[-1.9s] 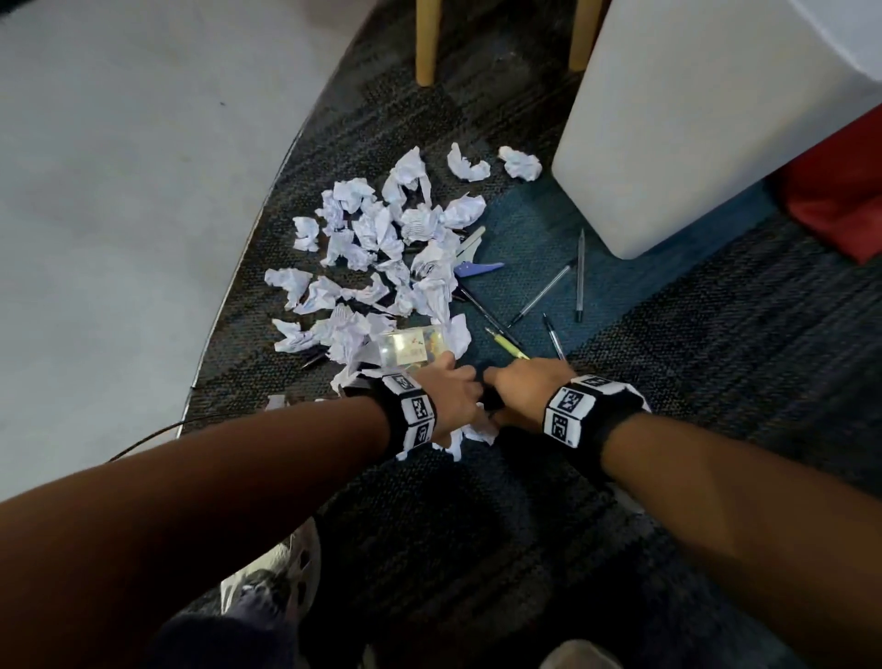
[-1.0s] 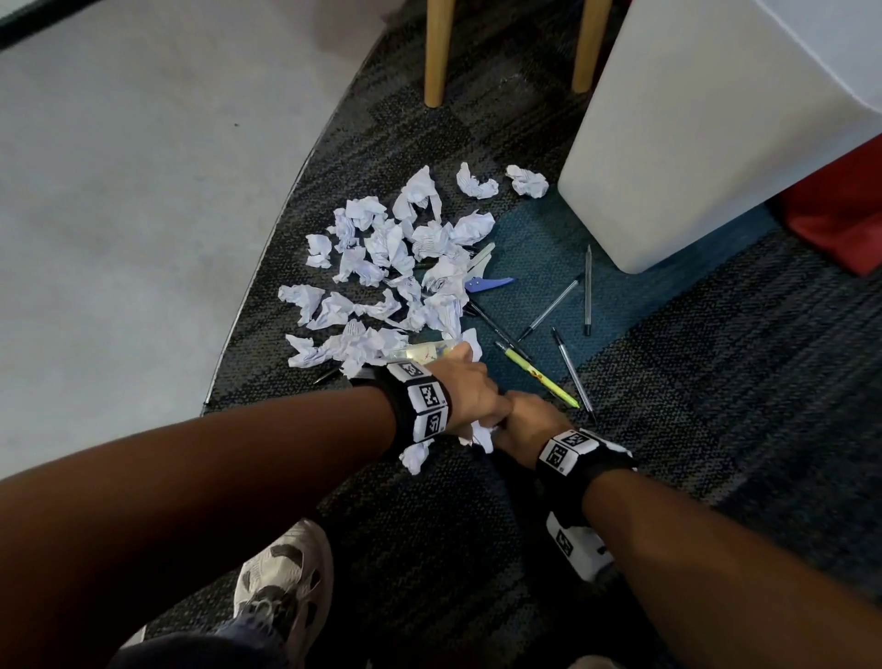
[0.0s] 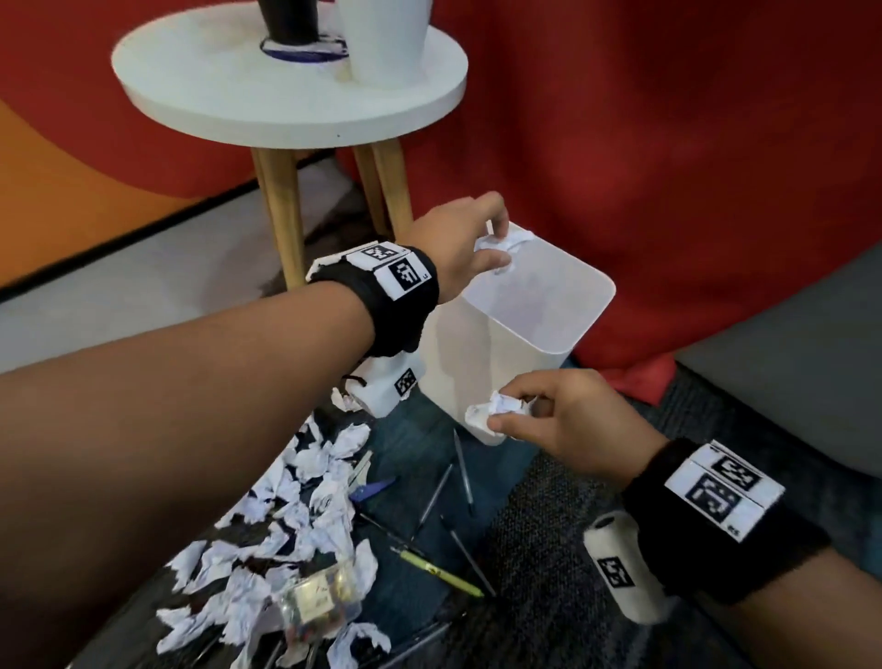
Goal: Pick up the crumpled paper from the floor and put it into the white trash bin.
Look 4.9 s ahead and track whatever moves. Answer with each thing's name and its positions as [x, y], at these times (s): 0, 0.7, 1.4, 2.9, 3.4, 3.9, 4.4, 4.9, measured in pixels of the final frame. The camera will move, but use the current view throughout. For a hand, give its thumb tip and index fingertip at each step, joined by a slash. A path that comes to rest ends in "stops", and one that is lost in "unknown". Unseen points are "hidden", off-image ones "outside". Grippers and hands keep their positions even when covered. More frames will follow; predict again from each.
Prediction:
crumpled white paper: [496, 411] [549, 290] hidden hidden hidden hidden hidden hidden
crumpled white paper: outside outside outside [408, 488] [428, 310] [487, 242] hidden hidden
crumpled white paper: [357, 640] [357, 640] [357, 640] [415, 389] [517, 313] hidden hidden hidden
left hand: [511, 258]/[497, 238] [481, 286]/[482, 282] outside/[343, 644] [415, 497]/[421, 463] [444, 322]/[436, 301] [497, 257]/[489, 233] [460, 316]/[449, 310] [295, 536]/[285, 539]
right hand: [491, 421]/[497, 417] [531, 296]/[556, 289] [358, 584]/[389, 572] [429, 375]/[446, 378] [523, 315]/[538, 325] [539, 295]/[550, 294] [498, 289]/[504, 286] [355, 545]/[355, 540]

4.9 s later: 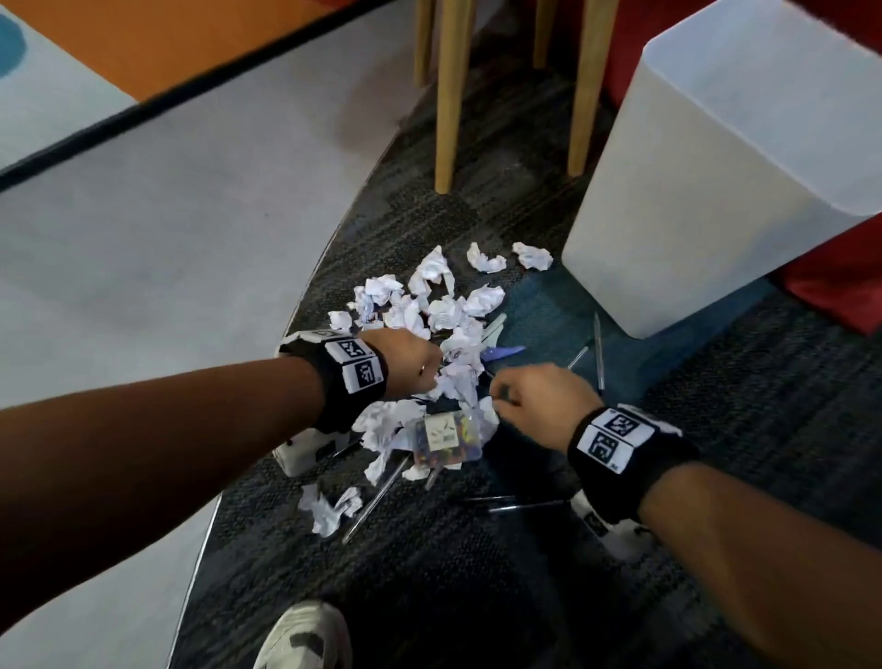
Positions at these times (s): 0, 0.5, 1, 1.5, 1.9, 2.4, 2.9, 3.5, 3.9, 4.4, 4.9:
crumpled white paper: [487, 418] [489, 441] [491, 445] [573, 348] [830, 114] hidden hidden hidden hidden hidden hidden
crumpled white paper: [400, 418] [400, 418] [408, 412] [505, 297] [809, 29] [832, 26] hidden hidden hidden hidden hidden
crumpled white paper: [331, 508] [331, 508] [331, 508] [331, 508] [331, 508] [331, 508] [331, 508] [331, 508] [326, 518] [338, 497] [413, 378]
small crumpled paper scrap: [416, 472] [416, 472] [416, 472] [416, 472] [416, 472] [416, 472] [416, 472] [416, 472] [411, 473] [412, 484] [534, 358]
left hand: [436, 375]/[425, 375] [381, 421]/[407, 405] [403, 393]/[417, 395] [489, 280]/[499, 284] [714, 16]/[730, 25] outside [711, 113]/[688, 111] [359, 471]/[361, 459] [314, 515]/[354, 495] [334, 507]/[346, 494] [430, 398]/[436, 379]
right hand: [494, 397]/[493, 393] [497, 459]/[483, 420] [507, 450]/[500, 434] [576, 351]/[573, 332] [816, 138]/[834, 104] [860, 129]/[873, 96] [782, 168]/[770, 150] [406, 492]/[409, 478] [412, 494]/[411, 471] [419, 474]/[416, 475] [467, 400]/[461, 395]

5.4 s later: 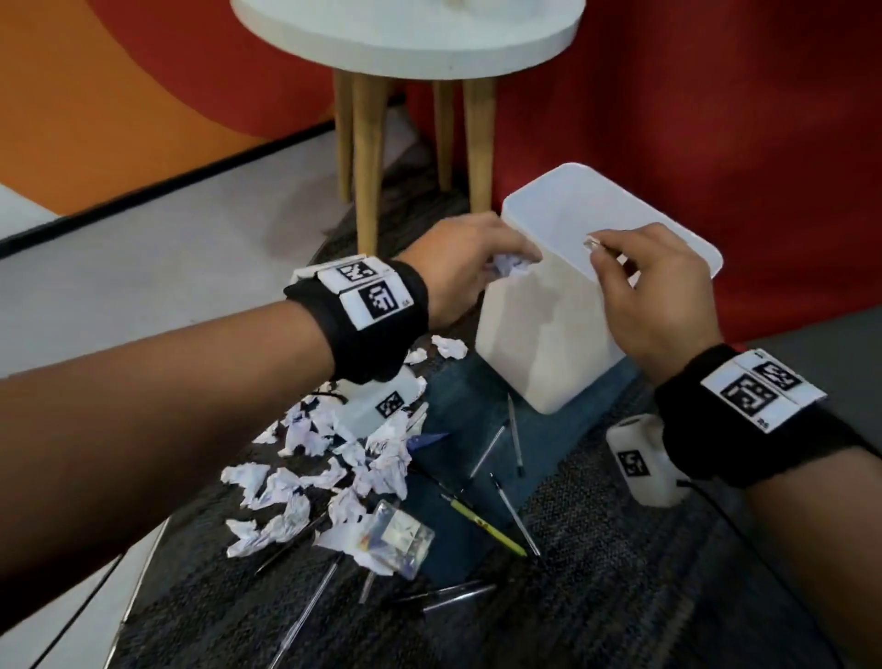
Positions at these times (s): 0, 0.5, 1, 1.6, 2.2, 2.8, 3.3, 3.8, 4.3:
crumpled white paper: [507, 263] [607, 196] hidden hidden hidden hidden hidden hidden hidden
crumpled white paper: [357, 465] [357, 465] [357, 465] [369, 468] [381, 472] [396, 481] [401, 459] [519, 283] [624, 188]
crumpled white paper: [389, 439] [389, 439] [389, 439] [405, 442] [421, 445] [413, 461] [468, 419] [633, 249] hidden
left hand: [496, 271]/[534, 256] [609, 214]/[617, 188] [600, 267]/[596, 227] [374, 467]/[373, 451] [380, 475]/[384, 451] [401, 486]/[392, 462] [402, 458]/[388, 448] [539, 278]/[501, 287] [640, 208]/[626, 190]
right hand: [598, 248]/[587, 237] [643, 244]/[640, 244] [644, 216]/[641, 210] [401, 443]/[395, 429] [427, 482]/[429, 464] [434, 472]/[409, 442] [466, 420]/[473, 423] [627, 239]/[627, 240] [670, 255]/[676, 235]

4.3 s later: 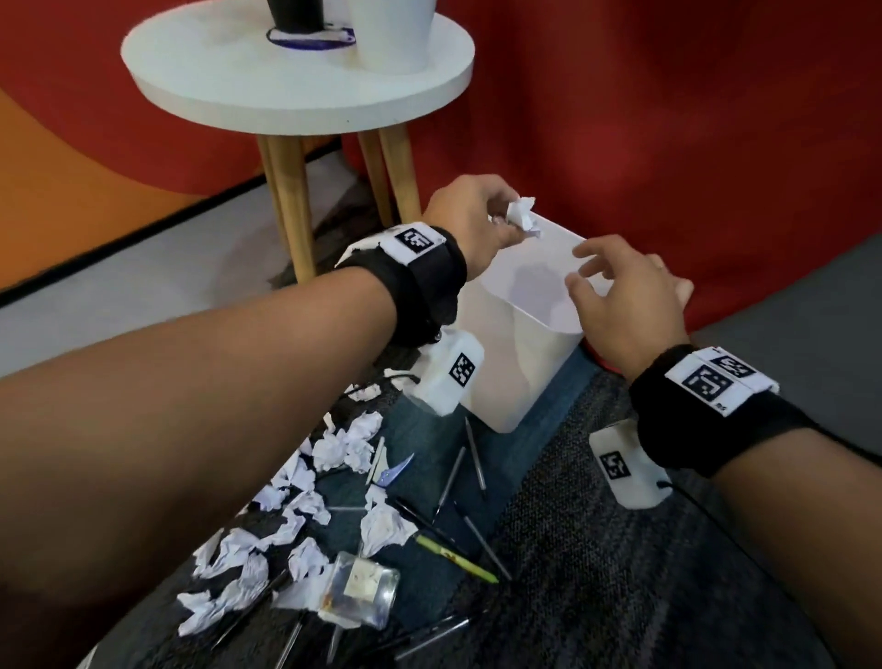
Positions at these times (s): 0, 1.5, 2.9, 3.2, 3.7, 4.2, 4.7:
crumpled white paper: [384, 526] [387, 525] [547, 260] hidden hidden hidden hidden
crumpled white paper: [284, 531] [285, 523] [437, 260] [481, 257] hidden hidden hidden
small clear plastic box: [360, 590] [360, 590] [360, 590] [360, 590] [360, 590] [360, 590] [378, 562]
left hand: [536, 231]/[521, 215] [282, 526]/[289, 510] [448, 243]/[431, 254] [486, 235]/[469, 247] [458, 297]/[478, 256] [295, 549]/[330, 518] [287, 583]/[317, 555]
right hand: [571, 271]/[574, 251] [404, 538]/[404, 525] [534, 268]/[549, 264] [533, 273]/[559, 267] [534, 258]/[553, 250] [316, 573]/[340, 566] [325, 628]/[336, 593]

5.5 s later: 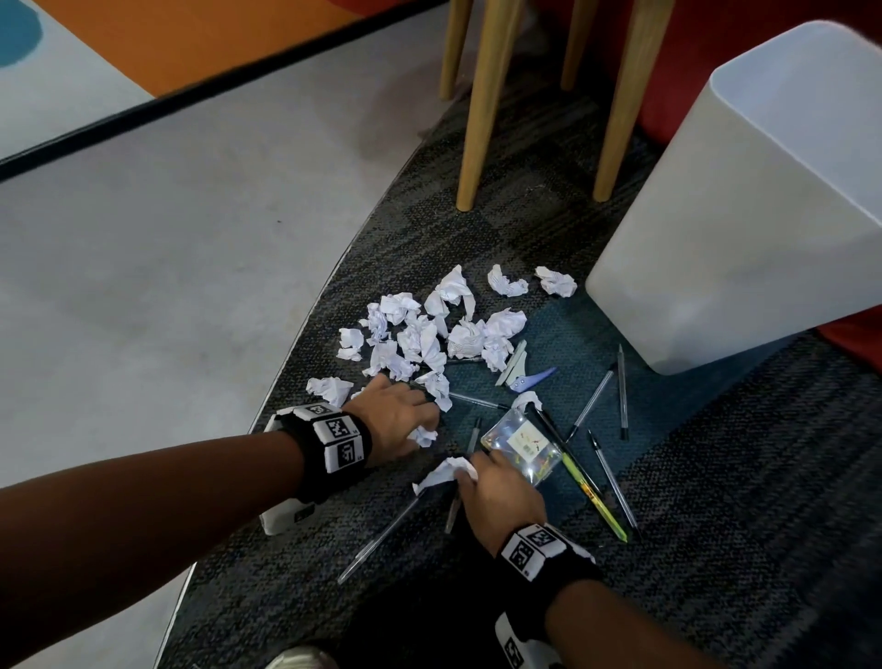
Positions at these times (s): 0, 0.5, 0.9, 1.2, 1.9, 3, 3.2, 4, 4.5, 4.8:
crumpled white paper: [422, 436] [523, 283] [850, 25] [811, 131] hidden hidden hidden hidden hidden hidden
flattened white paper scrap: [445, 473] [571, 375] [869, 230] outside hidden hidden hidden hidden hidden hidden
crumpled white paper: [364, 448] [364, 448] [364, 448] [364, 448] [364, 448] [358, 442] [365, 442] [453, 368] [870, 130] outside
crumpled white paper: [436, 388] [436, 388] [436, 388] [436, 388] [436, 388] [432, 388] [438, 400] [527, 364] outside hidden
left hand: [424, 439]/[434, 419] [532, 297]/[540, 268] [857, 48]/[863, 4] [826, 128]/[828, 109] [601, 224]/[610, 222] [334, 447]/[381, 418] [340, 438]/[393, 426] [430, 372]/[461, 352] [756, 177]/[811, 137] [861, 109]/outside
right hand: [458, 463]/[467, 457] [581, 345]/[576, 346] [792, 232]/[873, 208] outside [817, 144]/[848, 144] [439, 409]/[425, 367] [445, 412]/[416, 373] [526, 373]/[519, 355] outside outside

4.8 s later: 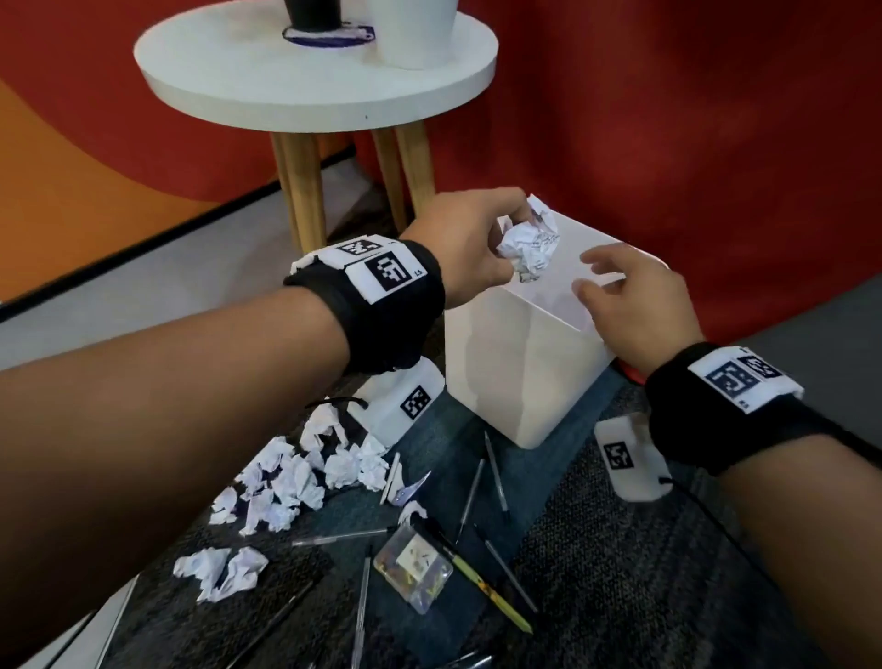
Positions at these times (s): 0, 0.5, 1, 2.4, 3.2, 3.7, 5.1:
crumpled white paper: [529, 241] [539, 259] hidden hidden hidden hidden hidden
crumpled white paper: [201, 567] [201, 567] [201, 567] [189, 572] [353, 363] [521, 240] hidden
crumpled white paper: [241, 571] [241, 571] [241, 571] [261, 598] [400, 461] [520, 363] hidden
left hand: [503, 264]/[527, 230] [535, 269]/[551, 226] [503, 269]/[498, 248] [176, 570]/[199, 552] [355, 371]/[366, 349] [524, 251]/[523, 226] [303, 499]/[329, 459]
right hand: [578, 282]/[579, 260] [612, 279]/[611, 255] [551, 260]/[546, 226] [276, 592]/[256, 582] [401, 468]/[380, 448] [511, 379]/[528, 344] [360, 467]/[378, 461]

